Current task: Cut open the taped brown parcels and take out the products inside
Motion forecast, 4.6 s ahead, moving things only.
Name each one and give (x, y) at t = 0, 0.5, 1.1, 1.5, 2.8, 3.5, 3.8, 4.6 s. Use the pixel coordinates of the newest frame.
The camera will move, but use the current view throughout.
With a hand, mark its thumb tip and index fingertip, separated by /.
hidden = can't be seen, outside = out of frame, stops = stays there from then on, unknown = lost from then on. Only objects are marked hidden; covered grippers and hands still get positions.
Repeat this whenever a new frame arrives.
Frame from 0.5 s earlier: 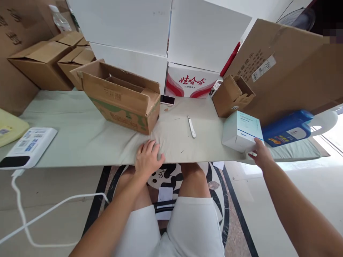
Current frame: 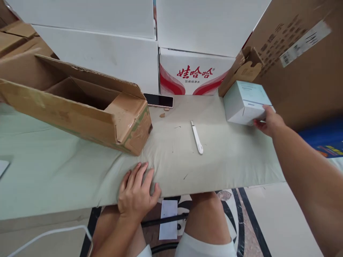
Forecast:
light blue product box: (247, 103) (234, 72) stops
open carton with green print: (91, 107) (91, 107) (100, 118) (243, 110) hidden (253, 90) stops
taped brown parcel: (20, 65) (20, 65) (20, 65) (20, 65) (20, 65) (20, 65) (44, 68) (44, 154)
left hand: (154, 183)/(154, 170) (156, 183)/(156, 171) (155, 186)/(155, 174) (155, 184)/(156, 172) (155, 183)/(156, 172) (58, 99)/(30, 93) (54, 76)/(9, 57) (82, 154)/(28, 150)
right hand: (263, 103)/(257, 109) (216, 126)/(220, 121) (86, 128)/(105, 127) (321, 139)/(313, 124) unknown

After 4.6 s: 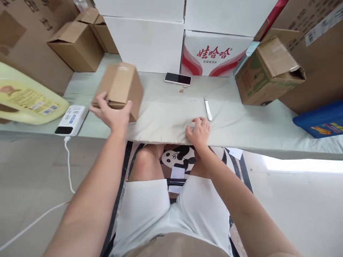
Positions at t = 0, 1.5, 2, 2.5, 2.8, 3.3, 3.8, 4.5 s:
taped brown parcel: (119, 91) (178, 116) stops
white utility knife: (208, 109) (211, 115) (233, 112) (223, 119) (223, 119) (233, 122) (219, 119) (240, 128)
left hand: (129, 102)/(106, 93) (190, 102)/(189, 107) (189, 99)/(189, 106) (190, 100)/(190, 106) (189, 100)/(190, 107) (189, 101)/(190, 107) (188, 101)/(190, 108) (189, 109)/(196, 102)
right hand: (189, 126)/(191, 122) (215, 119)/(212, 118) (241, 115)/(238, 115) (226, 122)/(221, 119) (226, 124)/(222, 120) (235, 126)/(233, 123) (222, 123)/(220, 122) (241, 130)/(241, 126)

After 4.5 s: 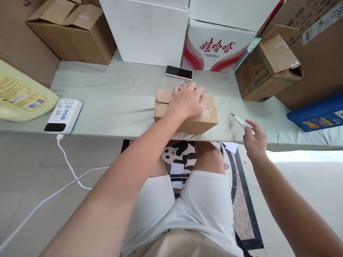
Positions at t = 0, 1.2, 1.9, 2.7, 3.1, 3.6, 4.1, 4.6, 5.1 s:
taped brown parcel: (185, 112) (188, 111) (186, 112) (186, 111) (186, 111) (187, 111) (192, 109) (189, 119) (191, 117)
white utility knife: (242, 123) (225, 116) (230, 124) (230, 119) (228, 116) (243, 119) (233, 121) stops
left hand: (196, 103)/(203, 97) (191, 103)/(195, 100) (191, 103)/(196, 101) (192, 103)/(195, 101) (192, 103)/(195, 101) (191, 103)/(195, 102) (192, 85)/(192, 88) (163, 121)/(172, 124) (160, 117)/(162, 120)
right hand: (245, 125)/(244, 121) (227, 121)/(225, 119) (238, 128)/(236, 128) (236, 120)/(237, 123) (234, 117)/(233, 119) (248, 123)/(245, 124) (228, 117)/(222, 113) (215, 127)/(204, 135) (222, 124)/(225, 134)

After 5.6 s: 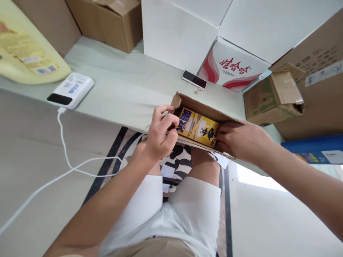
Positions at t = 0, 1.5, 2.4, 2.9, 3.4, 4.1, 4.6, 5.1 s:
taped brown parcel: (203, 127) (204, 116) (209, 132) (208, 128) (170, 73) (162, 66) stops
yellow product box: (197, 128) (195, 114) (198, 121) (242, 145) (318, 187) (214, 201) (234, 103) (262, 101)
left hand: (171, 130)/(177, 129) (182, 120)/(183, 118) (186, 114)/(181, 107) (196, 114)/(191, 109) (164, 77)/(160, 74) (194, 208)/(203, 205) (232, 115)/(216, 94) (247, 114)/(242, 92)
right hand: (219, 140)/(222, 144) (208, 117)/(205, 124) (200, 115)/(180, 111) unknown

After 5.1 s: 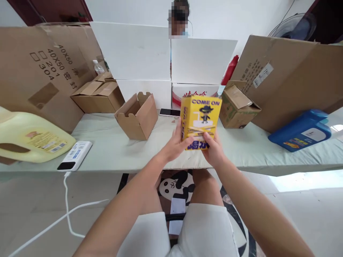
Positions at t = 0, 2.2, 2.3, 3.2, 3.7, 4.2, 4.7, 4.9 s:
taped brown parcel: (137, 117) (137, 117) (137, 117) (159, 116) (252, 130) (248, 119) (242, 113) (239, 117)
yellow product box: (200, 123) (226, 107) (221, 104) stops
left hand: (193, 135)/(190, 119) (178, 158)/(178, 150) stops
right hand: (204, 131)/(203, 119) (233, 106)/(235, 101) (227, 109)/(229, 105) (167, 114)/(168, 114) (279, 146)/(278, 144) (258, 131)/(260, 128) (248, 122)/(253, 112) (251, 135)/(267, 115)

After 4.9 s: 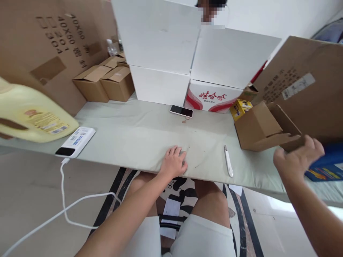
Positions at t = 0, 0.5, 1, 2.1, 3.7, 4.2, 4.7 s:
taped brown parcel: (118, 83) (118, 83) (121, 84) (126, 87) (180, 143) (179, 140) (177, 139)
left hand: (184, 161)/(185, 154) (172, 152)/(177, 149) (118, 89)/(106, 78) (134, 86)/(123, 78) (161, 146)/(162, 139) (158, 141)/(162, 129) (161, 134)/(158, 132)
right hand: (274, 154)/(301, 136) (185, 159)/(186, 153) (183, 159)/(186, 153) (186, 158)/(186, 153) (201, 158)/(199, 156) (199, 155)/(195, 153) (228, 161)/(229, 152)

